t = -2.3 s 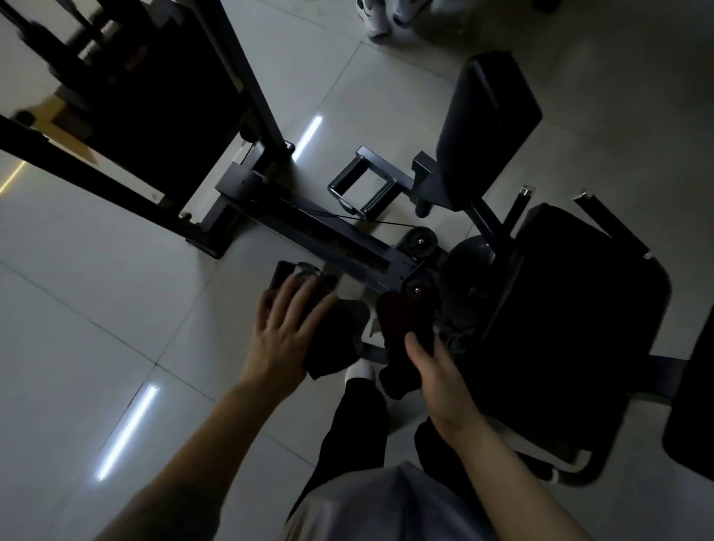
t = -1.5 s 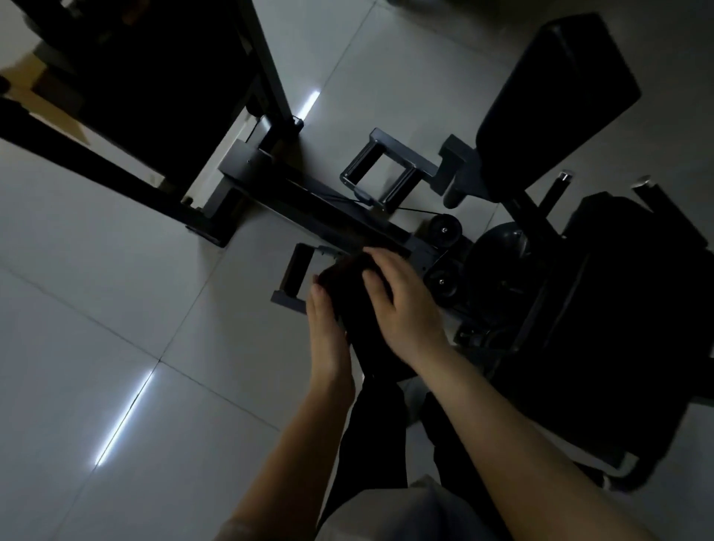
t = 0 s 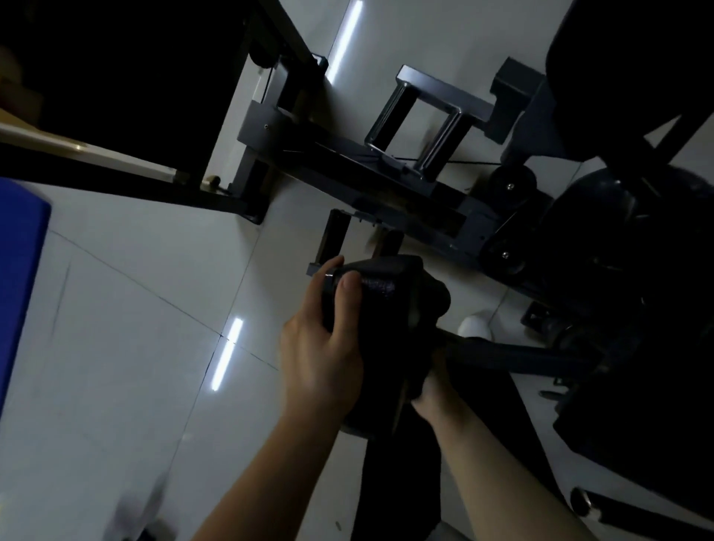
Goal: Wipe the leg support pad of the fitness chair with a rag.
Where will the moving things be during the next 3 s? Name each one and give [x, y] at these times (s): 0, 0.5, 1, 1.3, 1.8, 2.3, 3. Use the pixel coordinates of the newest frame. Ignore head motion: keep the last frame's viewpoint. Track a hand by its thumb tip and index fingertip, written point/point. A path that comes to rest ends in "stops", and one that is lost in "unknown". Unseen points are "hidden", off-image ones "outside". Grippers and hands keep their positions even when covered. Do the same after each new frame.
dark rag: [422, 363] [396, 383] [361, 410] [369, 391] [342, 411] [372, 270] [366, 282]
black leg support pad: [377, 340] [373, 342] [375, 340] [366, 335] [357, 347] [358, 346] [356, 356]
left hand: [354, 278]/[354, 250] [341, 275]/[364, 263] [342, 255]/[372, 233] [338, 259]/[368, 249] [333, 263]/[360, 247] [334, 265]/[352, 241] [319, 271]/[346, 251]

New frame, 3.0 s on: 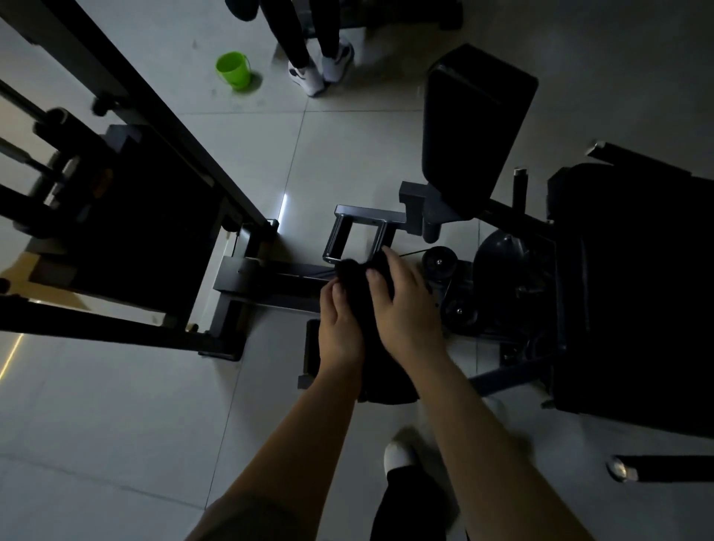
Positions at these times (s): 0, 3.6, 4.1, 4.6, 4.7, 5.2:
dark rag: [368, 279] [410, 353] [418, 251] [375, 309] [375, 272] [438, 239]
black leg support pad: [377, 340] [388, 324] [369, 301] [353, 353] [351, 333] [380, 308]
left hand: [336, 282]/[348, 272] [411, 251]/[402, 248] [326, 271]/[356, 260] [320, 305]/[376, 298] [319, 300]/[365, 286] [377, 185]/[360, 177]
right hand: [373, 267]/[382, 240] [415, 334]/[403, 338] [385, 269]/[370, 261] [349, 355]/[361, 309] [347, 287]/[359, 259] [456, 198]/[444, 208]

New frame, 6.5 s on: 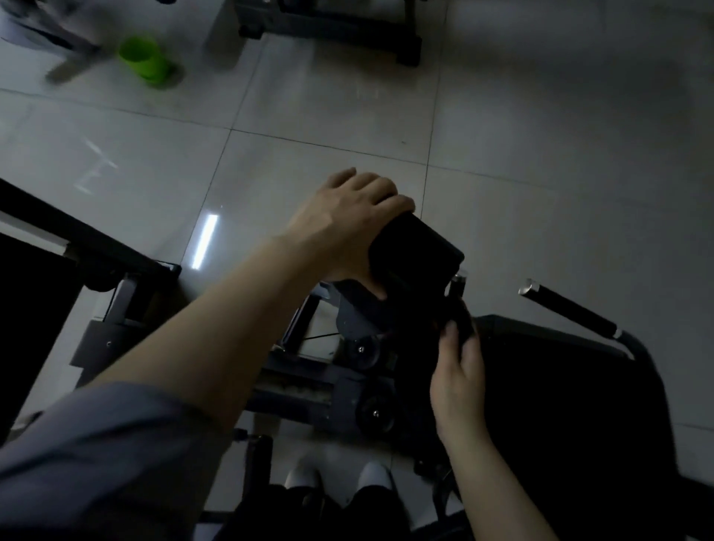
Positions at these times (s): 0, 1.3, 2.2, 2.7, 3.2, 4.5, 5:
dark rag: [444, 323] [341, 249] [337, 321] [324, 332] [299, 354] hidden [345, 208]
black leg support pad: [407, 254] [294, 288] [271, 310] [287, 289] [303, 271] [287, 278] [294, 276]
left hand: [391, 295]/[416, 199] [352, 246]/[297, 232] [320, 239]/[268, 240] [328, 224]/[278, 229] [305, 198]/[301, 182] [348, 258]/[297, 184] [300, 216]/[292, 205]
right hand: [445, 321]/[444, 302] [342, 242]/[336, 254] [341, 300]/[319, 310] unknown

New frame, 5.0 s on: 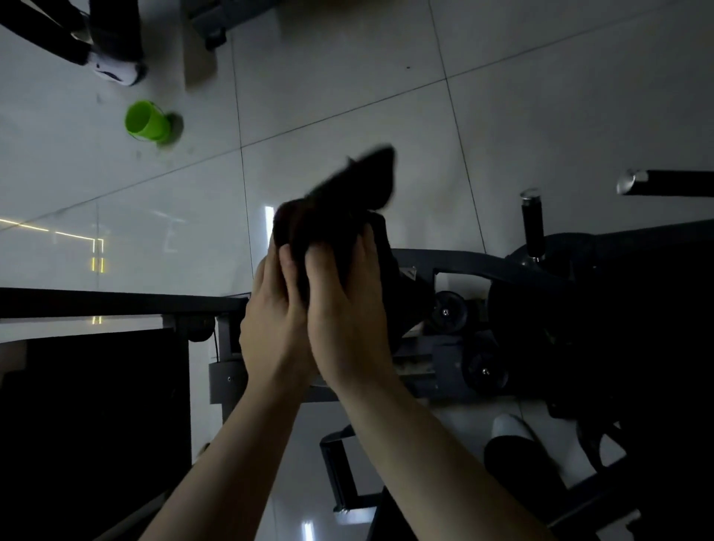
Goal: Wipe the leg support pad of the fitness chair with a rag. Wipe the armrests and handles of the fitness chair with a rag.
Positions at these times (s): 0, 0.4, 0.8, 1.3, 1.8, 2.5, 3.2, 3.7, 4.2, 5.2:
dark rag: [340, 212] [373, 282] [396, 333] [593, 371] outside hidden outside outside outside outside
black leg support pad: [340, 279] [346, 277] [351, 275] [383, 231] [398, 247] stops

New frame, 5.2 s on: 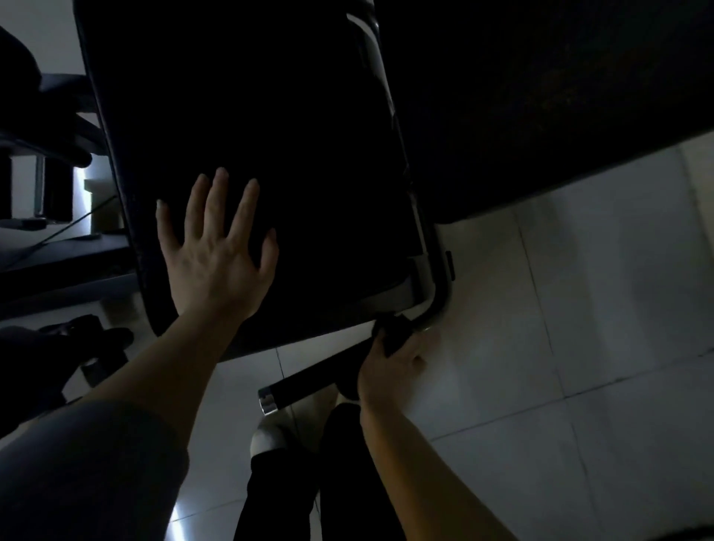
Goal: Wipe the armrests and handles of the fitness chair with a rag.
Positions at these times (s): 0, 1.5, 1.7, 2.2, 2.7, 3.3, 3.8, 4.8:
dark rag: [379, 346] outside outside outside outside outside outside [415, 42]
left hand: [271, 232]/[249, 177] outside/[155, 2] outside/[160, 12] outside/[166, 22] outside/[160, 20] stops
right hand: [381, 333]/[411, 330] outside outside outside outside outside outside [394, 35]/[396, 46]

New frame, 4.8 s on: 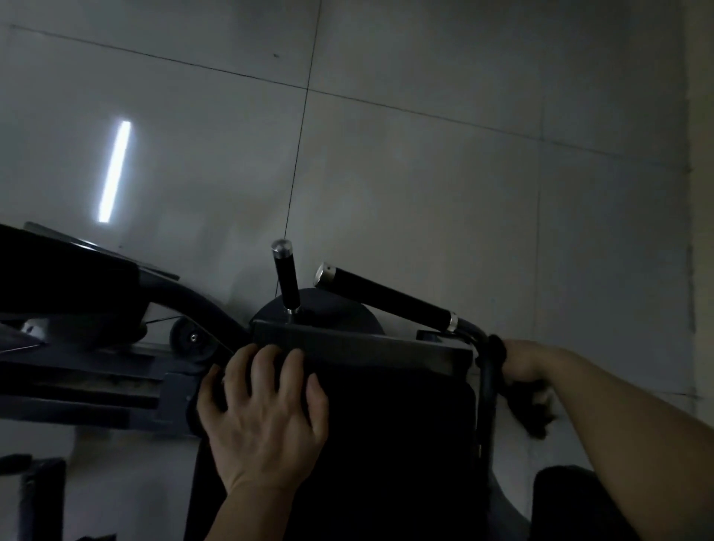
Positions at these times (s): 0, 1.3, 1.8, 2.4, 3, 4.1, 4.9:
dark rag: [519, 390] [475, 317] [498, 412] hidden hidden hidden hidden
left hand: [306, 378]/[287, 362] [308, 374]/[290, 362] [308, 375]/[290, 361] outside/[458, 447] unknown
right hand: [501, 373]/[496, 368] [467, 342]/[480, 334] [478, 385]/[486, 378] unknown

